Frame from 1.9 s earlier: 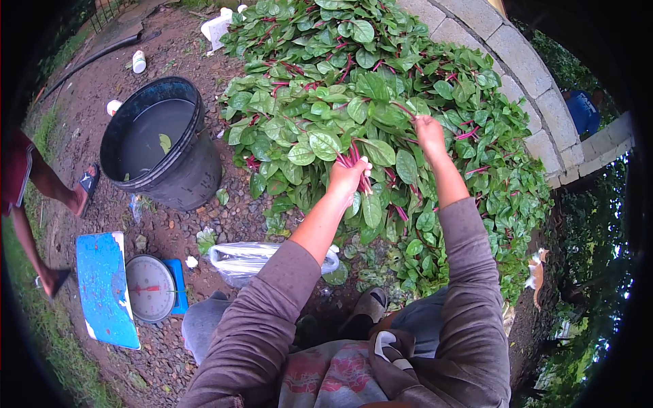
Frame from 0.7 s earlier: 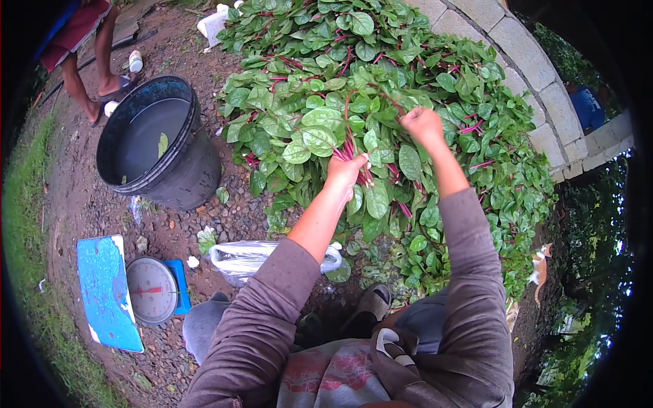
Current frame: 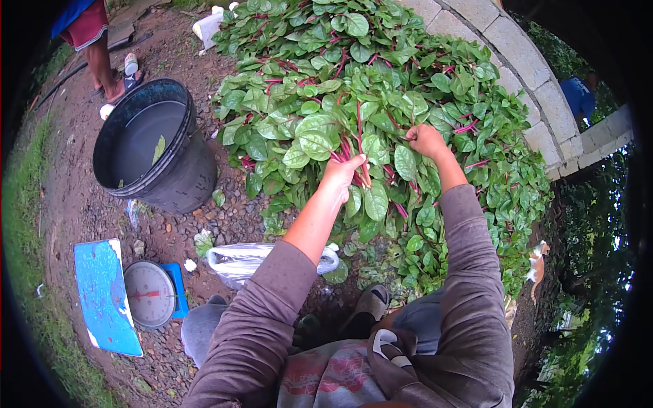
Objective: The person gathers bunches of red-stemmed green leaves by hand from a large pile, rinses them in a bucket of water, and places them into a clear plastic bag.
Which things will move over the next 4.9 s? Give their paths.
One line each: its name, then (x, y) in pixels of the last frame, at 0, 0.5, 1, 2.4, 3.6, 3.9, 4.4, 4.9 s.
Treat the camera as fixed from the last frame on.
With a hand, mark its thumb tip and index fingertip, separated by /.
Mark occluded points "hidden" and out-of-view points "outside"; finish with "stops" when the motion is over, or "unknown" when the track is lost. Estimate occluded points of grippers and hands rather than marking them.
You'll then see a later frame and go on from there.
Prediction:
bunch of red-stemmed green leaves: (331, 140) (326, 135) (331, 136) (338, 136) (346, 133) (347, 132) (347, 133) (339, 133)
left hand: (361, 155)/(362, 158) (361, 154)/(361, 156) (365, 153)/(364, 153) (363, 154)/(361, 154) (366, 161)/(344, 152) (366, 162)/(349, 152) (368, 160)/(346, 155) (369, 158)/(361, 149)
right hand: (407, 142)/(407, 138) (420, 131)/(417, 125) (428, 131)/(432, 138) (416, 125)/(418, 135) (450, 119)/(447, 122) (432, 131)/(434, 135) (450, 117)/(455, 115) (367, 148)/(366, 144)

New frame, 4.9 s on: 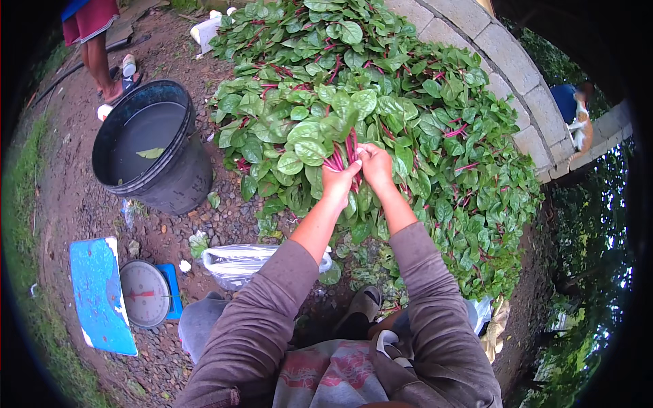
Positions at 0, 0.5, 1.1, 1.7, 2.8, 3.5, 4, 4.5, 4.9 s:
left hand: (361, 161)/(354, 152) (356, 157)/(353, 155) (357, 157)/(355, 154) (356, 146)/(355, 149) (366, 157)/(362, 155) (364, 159)/(360, 157) (361, 158)/(358, 157) stops
right hand: (359, 152)/(359, 147) (386, 126)/(387, 124) (406, 136)/(409, 134) (360, 159)/(360, 155) (402, 148)/(409, 152) (421, 122)/(418, 122) (406, 156)/(407, 154) (419, 142)/(418, 142) (404, 137)/(404, 135)

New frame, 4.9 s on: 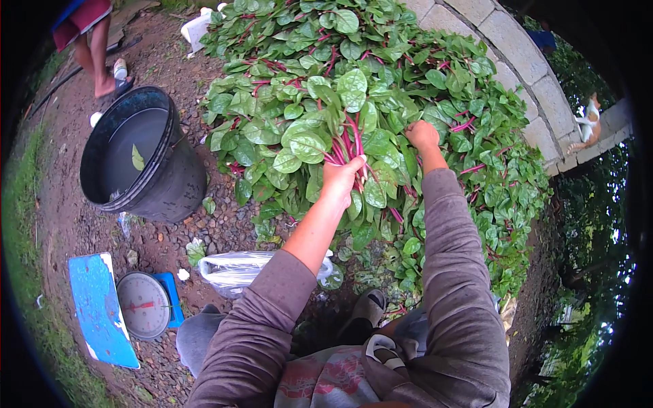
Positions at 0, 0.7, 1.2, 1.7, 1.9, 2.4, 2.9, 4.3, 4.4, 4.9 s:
right hand: (409, 133)/(410, 130) (446, 108)/(446, 106) (435, 116)/(440, 109) (373, 153)/(377, 146) (368, 157)/(366, 150) (434, 132)/(429, 132) (414, 148)/(414, 154) (376, 163)/(378, 165) (389, 140)/(388, 148) (378, 144)/(379, 145)

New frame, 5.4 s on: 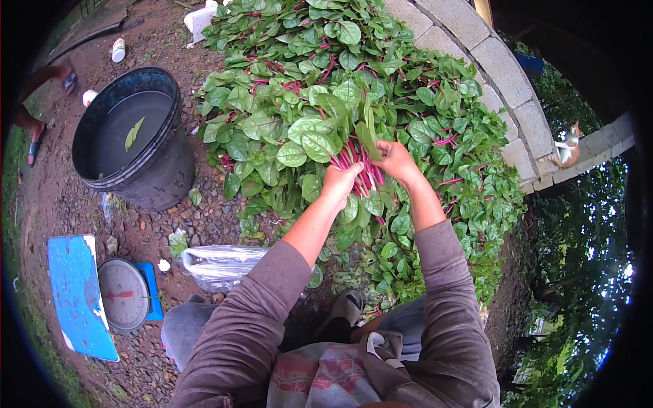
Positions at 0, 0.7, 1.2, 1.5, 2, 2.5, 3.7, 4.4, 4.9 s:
bunch of red-stemmed green leaves: (335, 133) (340, 141) (345, 144) (340, 132) (362, 60) (126, 115) (120, 115) (146, 70) (281, 8)
clear plastic bag: (233, 266) (233, 266) (233, 266) (233, 266) (233, 266) (234, 267) (237, 265) (244, 266) (246, 258)
left hand: (358, 163)/(360, 161) (366, 167)/(375, 173) (371, 181)/(376, 185) (368, 184)/(361, 179) (198, 280)/(184, 247) (173, 269)/(169, 256) (187, 278)/(180, 268) (203, 276)/(188, 266) (203, 263)/(188, 262)
right hand: (368, 160)/(368, 151) (361, 193)/(371, 156) (358, 190)/(381, 164) (364, 171)/(373, 164) (371, 95)/(373, 91) (140, 94)/(140, 89) (113, 103)/(117, 100) (168, 49)/(169, 44) (326, 47)/(342, 36)

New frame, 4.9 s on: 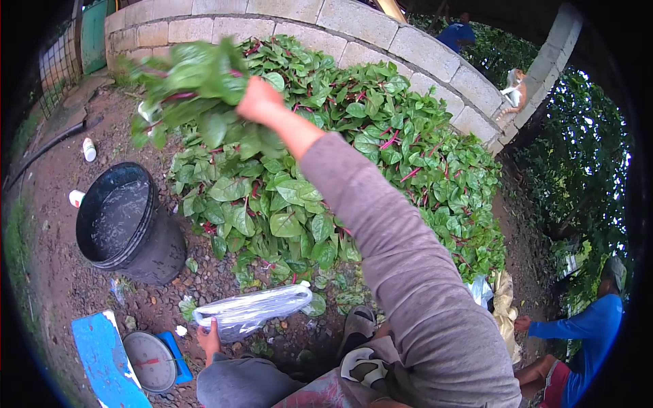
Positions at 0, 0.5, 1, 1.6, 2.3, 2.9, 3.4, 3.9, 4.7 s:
bunch of red-stemmed green leaves: (199, 90) (320, 140) (347, 145) (281, 196) (237, 286) (227, 301) (242, 330) (237, 296) (238, 296)
clear plastic bag: (252, 309) (248, 311) (259, 318) (262, 311) (271, 324) (277, 311) (246, 301) (255, 308) (252, 309)
left hand: (213, 322)/(200, 326) (210, 330)/(208, 324) (206, 319)/(193, 323) (211, 306)/(210, 303) (239, 326)/(242, 324) (204, 308)/(211, 302) (192, 302)/(199, 296) (200, 303)/(200, 293) (206, 324)/(207, 320)
right hand: (242, 108)/(252, 93) (354, 161)/(357, 150) (366, 172)/(369, 172) (298, 208)/(291, 204) (258, 294)/(252, 289) (257, 308)/(252, 299) (274, 317)/(264, 311) (276, 285)/(268, 273) (271, 290)/(267, 279)

